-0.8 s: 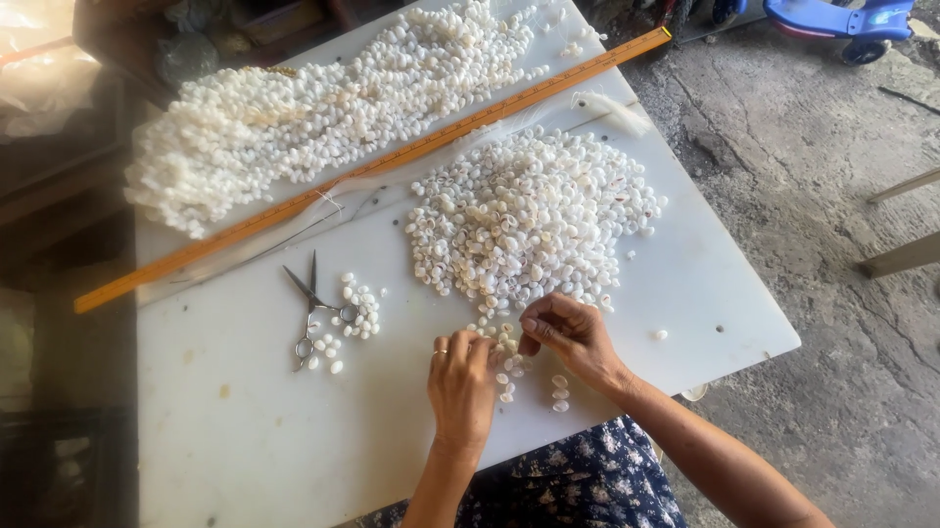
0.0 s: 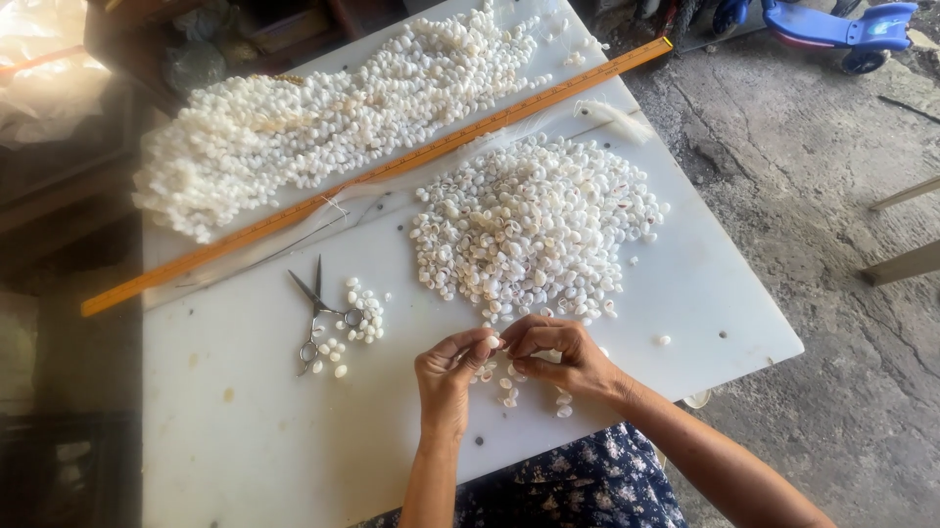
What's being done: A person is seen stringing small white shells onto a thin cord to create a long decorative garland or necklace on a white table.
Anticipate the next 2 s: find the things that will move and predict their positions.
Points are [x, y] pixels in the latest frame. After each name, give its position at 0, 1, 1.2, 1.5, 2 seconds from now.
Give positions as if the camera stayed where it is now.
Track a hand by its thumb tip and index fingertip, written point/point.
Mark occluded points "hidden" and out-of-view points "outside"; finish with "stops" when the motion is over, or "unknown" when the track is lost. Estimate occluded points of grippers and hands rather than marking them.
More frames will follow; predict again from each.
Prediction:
left hand: [490, 342]/[488, 330] [512, 343]/[502, 341] [506, 343]/[497, 342] [501, 340]/[493, 336] [479, 326]/[480, 311]
right hand: [513, 365]/[513, 367] [526, 328]/[519, 327] [530, 323]/[523, 325] [529, 322]/[524, 325] [510, 357]/[511, 364]

